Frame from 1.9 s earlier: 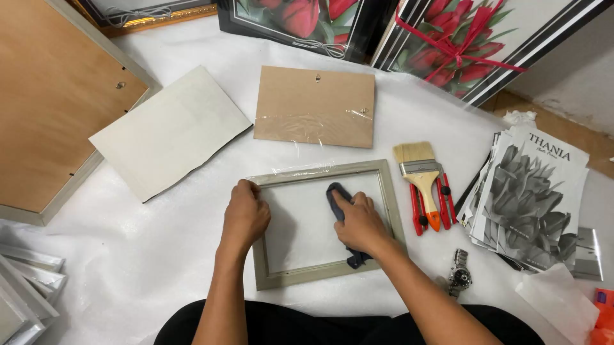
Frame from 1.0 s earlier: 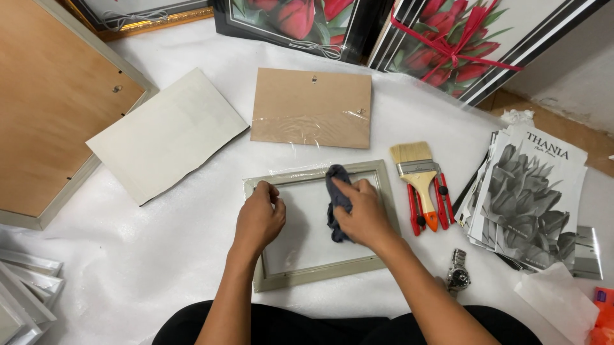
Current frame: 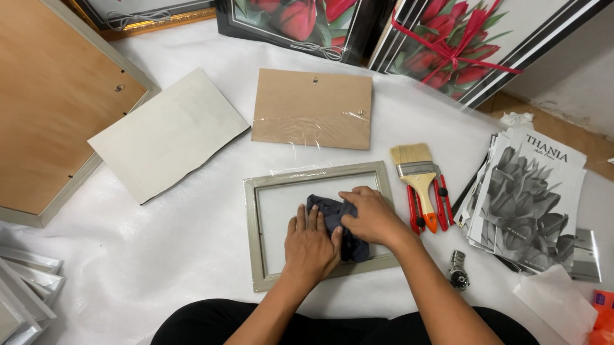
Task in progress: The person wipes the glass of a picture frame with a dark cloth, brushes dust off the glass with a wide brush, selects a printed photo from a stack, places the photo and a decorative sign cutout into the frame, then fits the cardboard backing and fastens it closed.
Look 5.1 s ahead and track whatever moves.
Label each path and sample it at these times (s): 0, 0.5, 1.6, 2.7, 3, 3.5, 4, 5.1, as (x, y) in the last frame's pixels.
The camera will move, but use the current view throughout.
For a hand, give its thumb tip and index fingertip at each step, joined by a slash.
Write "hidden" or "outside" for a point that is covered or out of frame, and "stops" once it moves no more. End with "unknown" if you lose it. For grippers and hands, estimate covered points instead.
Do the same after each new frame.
dark grey cloth: (338, 224) (338, 234) (349, 211) (349, 213) (347, 213) (331, 212) (338, 209) (332, 210)
left hand: (339, 227)/(318, 216) (330, 246)/(321, 215) (294, 216)/(295, 202) (296, 200)/(282, 205) (293, 202)/(282, 206) (258, 184)/(249, 179) (253, 178)/(242, 174) (253, 180)/(241, 175)
right hand: (346, 217)/(341, 196) (348, 217)/(336, 197) (349, 214)/(344, 193) (330, 221)/(334, 203) (328, 222)/(332, 199) (320, 232)/(305, 213) (326, 226)/(313, 198) (324, 234)/(302, 213)

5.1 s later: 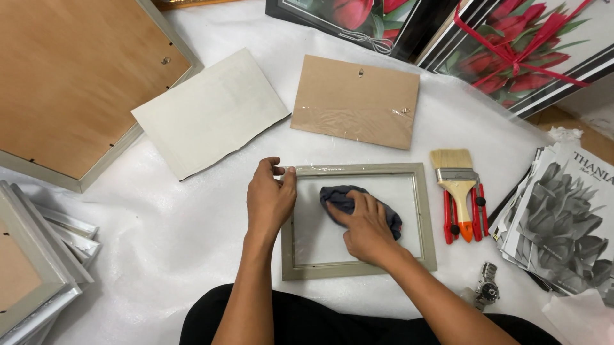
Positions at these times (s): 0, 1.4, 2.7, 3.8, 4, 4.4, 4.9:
dark grey cloth: (361, 210) (338, 234) (351, 222) (363, 219) (366, 211) (380, 213) (386, 212)
left hand: (290, 172)/(276, 164) (351, 249)/(352, 227) (282, 158)/(262, 152) (293, 162)/(270, 155) (294, 164)/(270, 158) (293, 166)/(270, 159) (313, 188)/(302, 178)
right hand: (350, 233)/(329, 209) (393, 202)/(381, 201) (348, 246)/(318, 233) (336, 256)/(343, 202) (347, 236)/(345, 200) (358, 244)/(361, 195) (374, 241)/(369, 194)

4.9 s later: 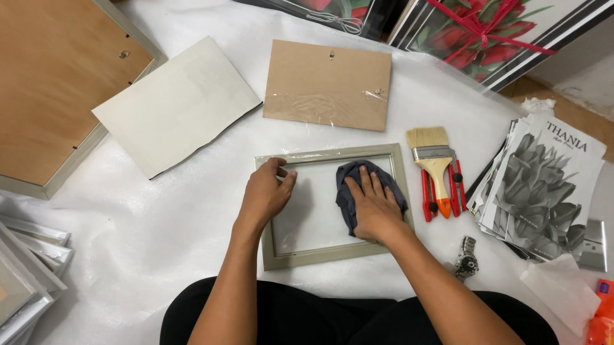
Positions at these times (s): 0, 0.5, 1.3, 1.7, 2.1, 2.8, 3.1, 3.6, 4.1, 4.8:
dark grey cloth: (369, 196) (367, 194) (350, 214) (356, 193) (361, 188) (365, 219) (368, 220) (367, 221) (354, 216) (341, 211)
left hand: (293, 175)/(283, 166) (292, 176)/(280, 168) (322, 192)/(321, 189) (321, 192)/(317, 183) (319, 193)/(314, 184) (313, 188)/(307, 178) (311, 185)/(305, 176) (309, 185)/(303, 176) (308, 185)/(301, 174) (307, 181)/(299, 171)
right hand: (359, 225)/(352, 179) (361, 221)/(350, 179) (354, 220)/(353, 215) (371, 214)/(378, 176) (378, 203)/(389, 176) (395, 219)/(399, 229) (398, 232)/(401, 243) (398, 226)/(401, 238) (384, 233)/(385, 244) (351, 244)/(345, 246)

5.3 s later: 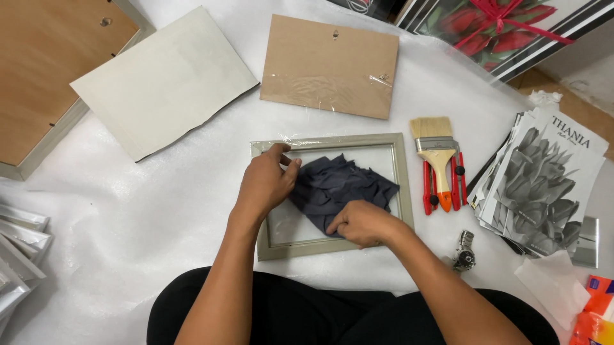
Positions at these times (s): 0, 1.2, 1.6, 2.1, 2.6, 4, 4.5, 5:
dark grey cloth: (340, 194) (317, 199) (307, 197) (311, 195) (318, 198) (342, 197) (314, 186) (313, 189)
left hand: (296, 162)/(286, 151) (285, 153)/(272, 142) (270, 140)/(251, 126) (267, 137)/(245, 123) (269, 139)/(246, 125) (333, 185)/(307, 183) (323, 173)/(284, 159) (320, 178)/(281, 165)
right hand: (343, 229)/(330, 237) (317, 225)/(307, 228) (304, 238)/(285, 229) (290, 232)/(280, 217) (303, 234)/(294, 234) (334, 207)/(333, 183) (339, 188)/(330, 167) (334, 192)/(327, 169)

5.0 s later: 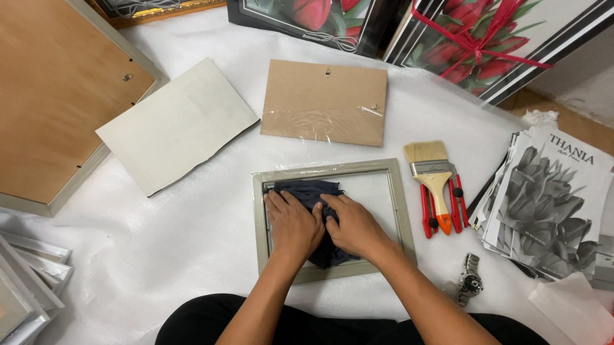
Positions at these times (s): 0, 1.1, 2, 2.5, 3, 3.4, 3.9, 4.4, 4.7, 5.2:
dark grey cloth: (312, 216) (331, 223) (355, 221) (354, 225) (351, 229) (358, 231) (349, 238) (341, 215) (362, 217) (356, 222)
left hand: (319, 205)/(282, 195) (322, 220)/(319, 195) (294, 192)/(288, 180) (297, 193)/(290, 182) (298, 194)/(290, 183) (299, 194)/(289, 184) (297, 192)/(287, 180) (296, 191)/(286, 181) (295, 192)/(286, 181) (293, 189)/(283, 177)
right hand: (330, 217)/(324, 196) (340, 208)/(331, 197) (347, 210)/(368, 184) (336, 225)/(361, 195) (323, 235)/(350, 198) (333, 228)/(362, 193) (334, 230)/(355, 195) (339, 230)/(329, 199) (373, 245)/(357, 199) (360, 240)/(358, 208)

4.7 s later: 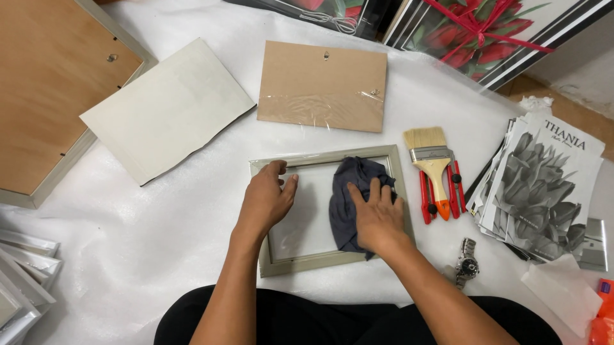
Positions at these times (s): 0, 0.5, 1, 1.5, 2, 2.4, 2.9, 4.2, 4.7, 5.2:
dark grey cloth: (360, 203) (354, 208) (326, 205) (328, 209) (329, 216) (325, 216) (327, 215) (360, 214) (372, 184) (300, 195)
left hand: (292, 178)/(282, 167) (290, 175)/(279, 162) (289, 173)/(279, 162) (289, 172)/(279, 161) (291, 173)/(280, 160) (290, 174)/(279, 163) (289, 172)/(278, 161) (278, 172)/(265, 164) (333, 193)/(332, 204) (310, 197)/(317, 188)
right hand: (370, 231)/(355, 185) (357, 227)/(355, 194) (328, 236)/(320, 196) (313, 243)/(307, 215) (297, 260)/(295, 224) (295, 264)/(285, 228) (300, 253)/(289, 221) (352, 205)/(344, 178) (397, 161)/(397, 151) (342, 175)/(332, 184)

